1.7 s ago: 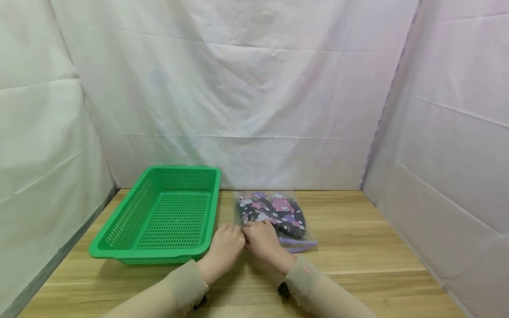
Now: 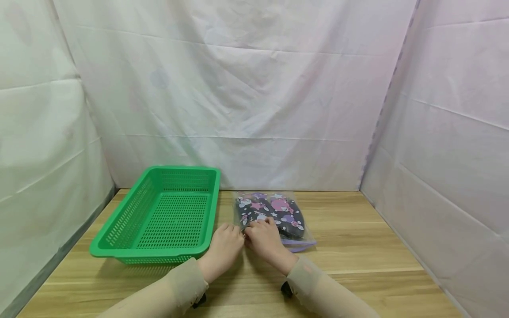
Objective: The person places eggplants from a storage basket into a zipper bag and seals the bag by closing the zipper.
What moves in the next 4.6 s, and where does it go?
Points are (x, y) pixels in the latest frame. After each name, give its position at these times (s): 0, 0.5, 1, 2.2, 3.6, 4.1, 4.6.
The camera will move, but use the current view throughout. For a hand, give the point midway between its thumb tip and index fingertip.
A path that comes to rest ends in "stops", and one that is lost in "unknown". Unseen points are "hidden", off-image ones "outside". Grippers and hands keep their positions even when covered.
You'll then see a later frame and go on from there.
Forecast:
right hand: (247, 240) (250, 239) (251, 240) (253, 240) (256, 240) (259, 240) (264, 240)

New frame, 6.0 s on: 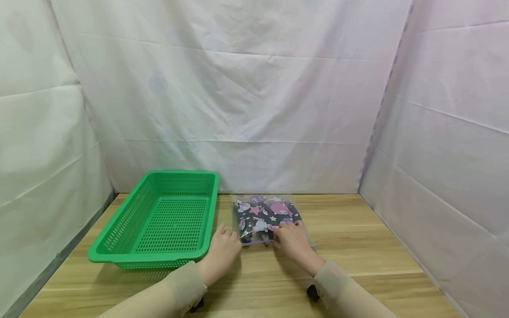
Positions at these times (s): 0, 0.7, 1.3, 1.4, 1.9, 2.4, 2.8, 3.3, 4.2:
right hand: (276, 243) (279, 245) (284, 244) (284, 244) (289, 246) (294, 247) (296, 249) (301, 248) (310, 247)

